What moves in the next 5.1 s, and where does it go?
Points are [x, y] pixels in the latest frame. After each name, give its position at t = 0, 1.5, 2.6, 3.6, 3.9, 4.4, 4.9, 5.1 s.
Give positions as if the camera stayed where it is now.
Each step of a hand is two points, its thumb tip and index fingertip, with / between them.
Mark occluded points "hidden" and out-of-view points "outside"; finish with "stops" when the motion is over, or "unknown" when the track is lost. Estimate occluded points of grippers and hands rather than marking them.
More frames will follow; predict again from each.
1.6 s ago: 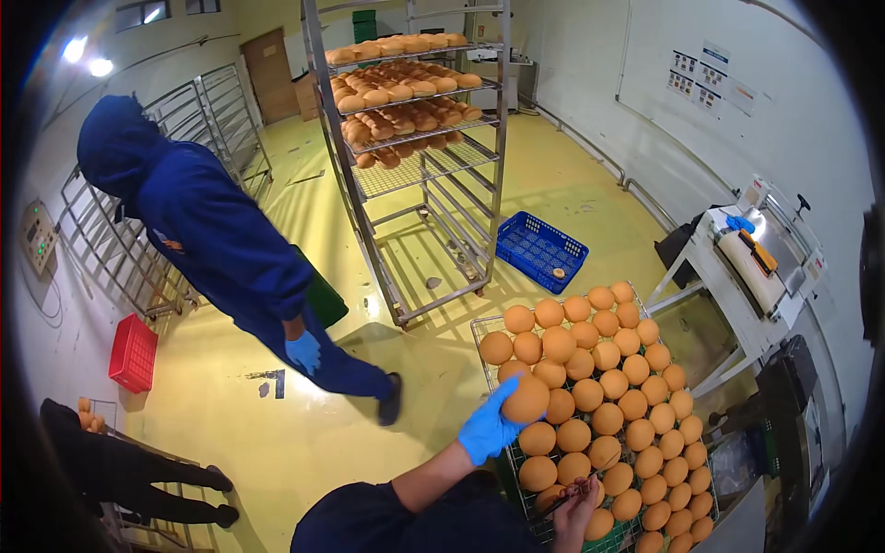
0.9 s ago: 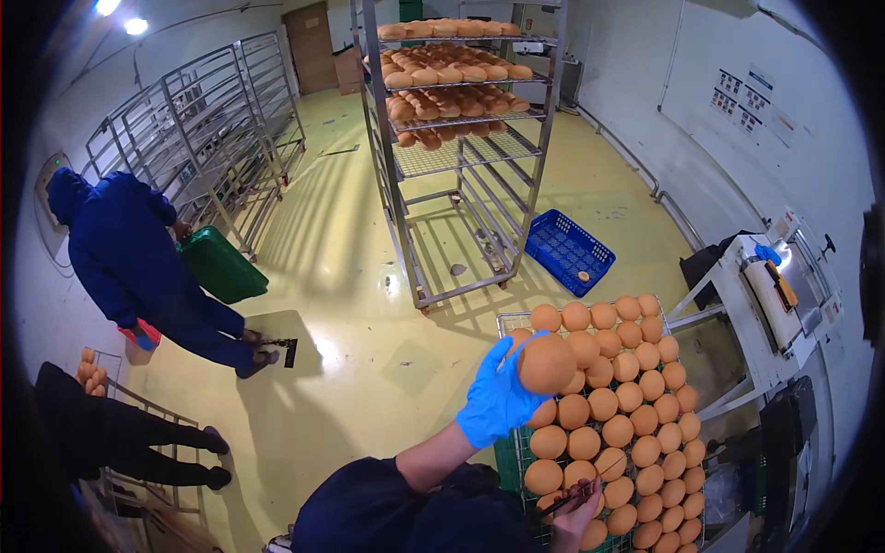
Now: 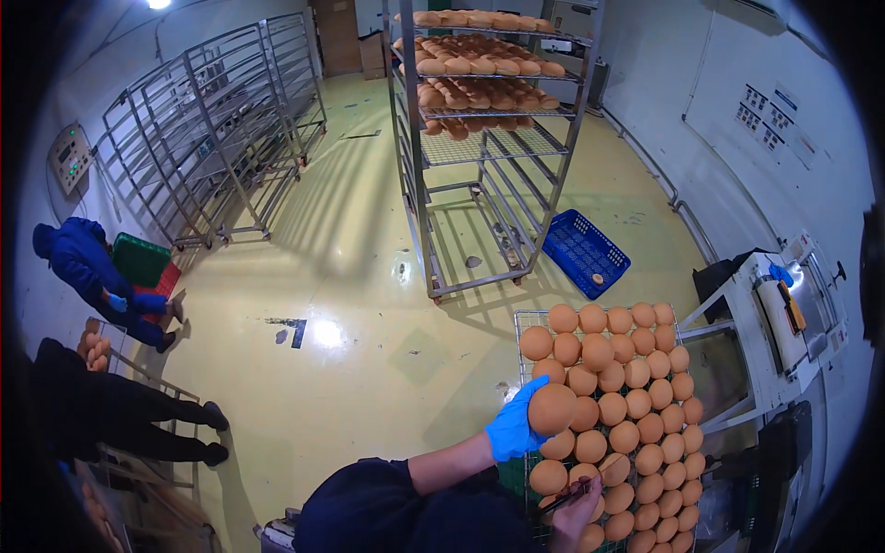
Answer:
black-handled knife: [573, 495] [576, 506] [566, 472] [601, 434] [602, 478] [614, 484] [634, 477] [638, 491]
round golden bun: [552, 409] [574, 449] [504, 387] [503, 406] [543, 423] [571, 436] [596, 425] [603, 436]
left hand: [543, 381]/[559, 387] [574, 422]/[598, 441] [478, 364]/[522, 364] [448, 378]/[516, 356] [535, 441]/[533, 369] [576, 459]/[553, 380] [588, 419]/[604, 386] [581, 395]/[628, 403]
right hand: [603, 477]/[584, 481] [603, 493]/[590, 486] [592, 444]/[575, 445] [599, 439]/[595, 438] [576, 476]/[594, 470] [578, 463]/[596, 467] [618, 464]/[625, 471] [624, 480]/[630, 487]

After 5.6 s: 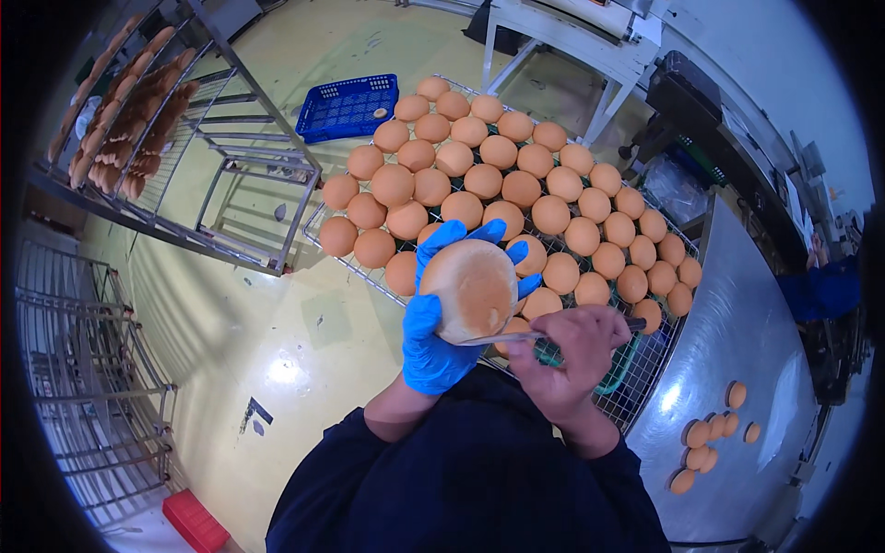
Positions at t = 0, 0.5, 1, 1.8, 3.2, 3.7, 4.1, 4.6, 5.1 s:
black-handled knife: [542, 333] [532, 284] [435, 280] [527, 272] [532, 316] [584, 276] [595, 319] [554, 348] [615, 353]
round golden bun: [467, 290] [442, 272] [348, 274] [432, 266] [462, 283] [459, 251] [486, 261] [499, 268] [495, 278]
left hand: [415, 300]/[457, 218] [438, 286]/[459, 217] [358, 299]/[356, 223] [422, 294]/[433, 210] [448, 293]/[486, 225] [410, 202]/[486, 196] [440, 203]/[518, 207] [450, 211]/[528, 219] [460, 238]/[517, 225]
right hand: [504, 338]/[534, 328] [510, 278]/[523, 282] [397, 288]/[429, 284] [475, 271]/[503, 271] [508, 303]/[522, 310] [571, 272]/[577, 281] [569, 308]/[588, 310] [533, 343]/[561, 341] [565, 333]/[586, 343]

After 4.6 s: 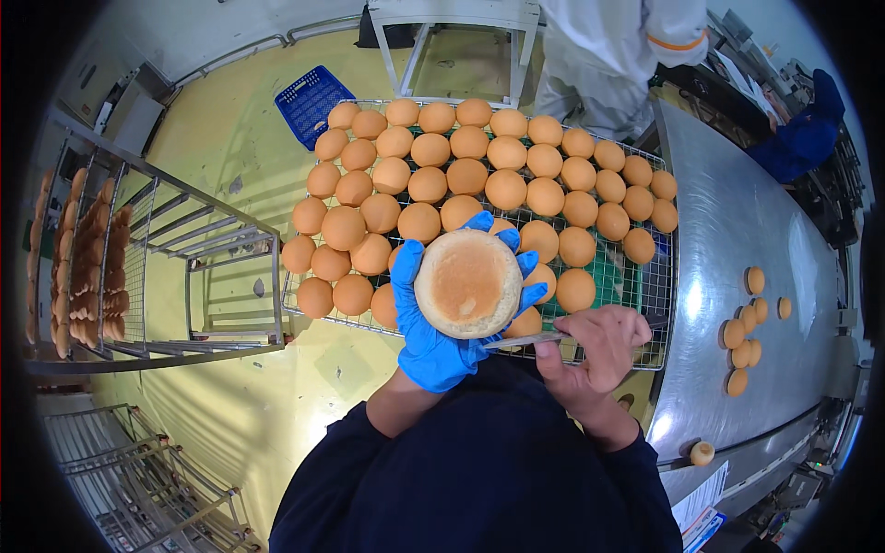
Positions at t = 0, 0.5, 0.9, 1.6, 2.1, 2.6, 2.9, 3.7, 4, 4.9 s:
black-handled knife: [556, 336] [620, 313] [604, 323] [586, 335] [597, 301] [570, 330] [610, 314] [687, 408] [691, 417] [725, 389]
round golden bun: [469, 283] [469, 296] [468, 297] [475, 289] [474, 286] [479, 293] [510, 304] [689, 342] [740, 370] [740, 370]
round golden bun: [637, 246] [637, 246] [637, 246] [637, 246] [637, 246] [637, 246] [637, 246] [637, 246] [640, 242] [732, 348]
left hand: [399, 244]/[480, 218] [416, 274]/[471, 231] [412, 273]/[472, 233] [417, 246]/[494, 227] [415, 245]/[486, 225] [419, 253]/[497, 233] [480, 277]/[527, 249] [679, 311]/[673, 321] [640, 254]/[641, 231] [727, 315]/[731, 308]
right hand: [533, 339]/[561, 326] [563, 313]/[588, 314] [563, 303]/[586, 305] [557, 336]/[585, 331] [564, 302]/[586, 301] [538, 334]/[562, 329] [553, 307]/[576, 309] [686, 391]/[682, 399] [692, 399]/[687, 408] [711, 369]/[719, 380]

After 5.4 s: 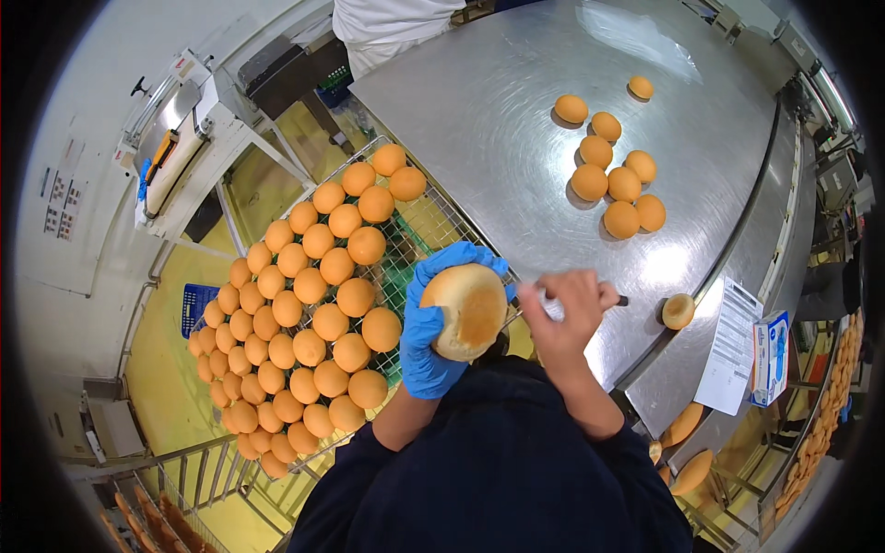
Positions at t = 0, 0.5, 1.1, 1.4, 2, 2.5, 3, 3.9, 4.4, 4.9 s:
black-handled knife: [560, 296] [534, 281] [504, 303] [492, 285] [497, 322] [488, 323] [530, 257] [494, 283] [484, 332] [480, 330]
round golden bun: [463, 311] [442, 308] [412, 314] [393, 325] [395, 324] [395, 327] [457, 304] [596, 236] stops
round golden bun: [382, 329] [382, 329] [382, 329] [382, 329] [382, 329] [382, 329] [382, 329] [397, 312] [367, 334] [378, 336]
left hand: [434, 314]/[470, 252] [425, 320]/[439, 252] [397, 326]/[400, 261] [371, 339]/[374, 273] [328, 304]/[386, 262] [327, 313]/[388, 268] [422, 279]/[454, 270] [377, 299]/[398, 278] [329, 339]/[372, 271] [345, 332]/[391, 268]
right hand: [511, 291]/[535, 291] [494, 284]/[515, 285] [451, 309]/[476, 305] [441, 291]/[460, 290] [465, 328]/[487, 320] [457, 320]/[476, 315] [506, 252]/[516, 259] [491, 289]/[495, 296] [454, 339]/[466, 335] [448, 335]/[462, 326]

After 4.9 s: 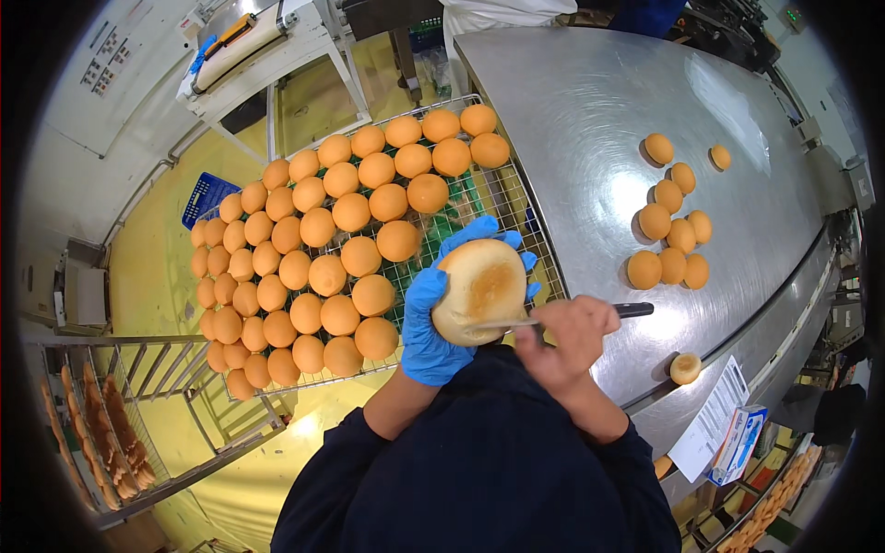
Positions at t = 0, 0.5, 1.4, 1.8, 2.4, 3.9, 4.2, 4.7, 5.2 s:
black-handled knife: [553, 319] [562, 312] [637, 318] [558, 318] [580, 284] [660, 387] [651, 393] [630, 403] [633, 377]
round golden bun: [478, 292] [485, 296] [611, 236] [574, 260] [574, 260] [532, 274] [544, 292] [688, 269] [684, 335]
round golden bun: [398, 241] [398, 241] [425, 261] [488, 278] [477, 277] [703, 295] [735, 321] stops
left hand: [435, 275]/[492, 225] [466, 297]/[495, 233] [444, 265]/[427, 240] [454, 253]/[502, 240] [417, 252]/[485, 223] [555, 287]/[556, 253] [547, 265]/[558, 274] [639, 274]/[647, 290] [515, 291]/[521, 286]
right hand: [519, 313]/[538, 310] [519, 296]/[536, 293] [629, 297]/[626, 300] [523, 320]/[538, 316] [537, 288]/[555, 286] [661, 374]/[653, 379] [652, 380]/[645, 384] [633, 391]/[625, 395] [638, 369]/[623, 376]

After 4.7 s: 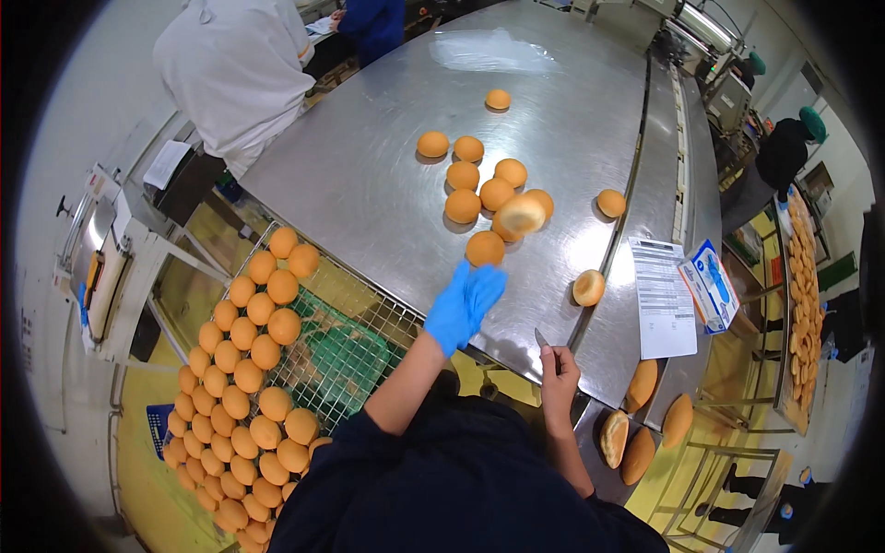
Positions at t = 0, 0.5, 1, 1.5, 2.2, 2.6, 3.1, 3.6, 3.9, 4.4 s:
black-handled knife: [552, 358] [534, 338] [488, 383] [365, 425] [298, 539] [285, 520] [290, 521] [293, 531] [291, 527] [295, 535]
round golden bun: [520, 216] [564, 265] stops
round golden bun: [321, 449] [321, 449] [331, 451] [300, 457] [253, 550] outside outside outside stops
left hand: [464, 263]/[490, 265] [387, 352]/[393, 343] [355, 443]/[333, 427] [279, 459]/[295, 422] outside/[230, 510] outside/[218, 526] outside/[216, 534] outside/[218, 533] outside/[220, 535] outside/[226, 534]
right hand: [544, 348]/[543, 355] [532, 329]/[525, 344] [497, 349]/[491, 367] [364, 427]/[366, 433] [293, 541]/[292, 541] [275, 522]/[274, 520] [283, 523]/[280, 522] [285, 533]/[283, 530] [287, 532]/[284, 529] [290, 539]/[288, 536]

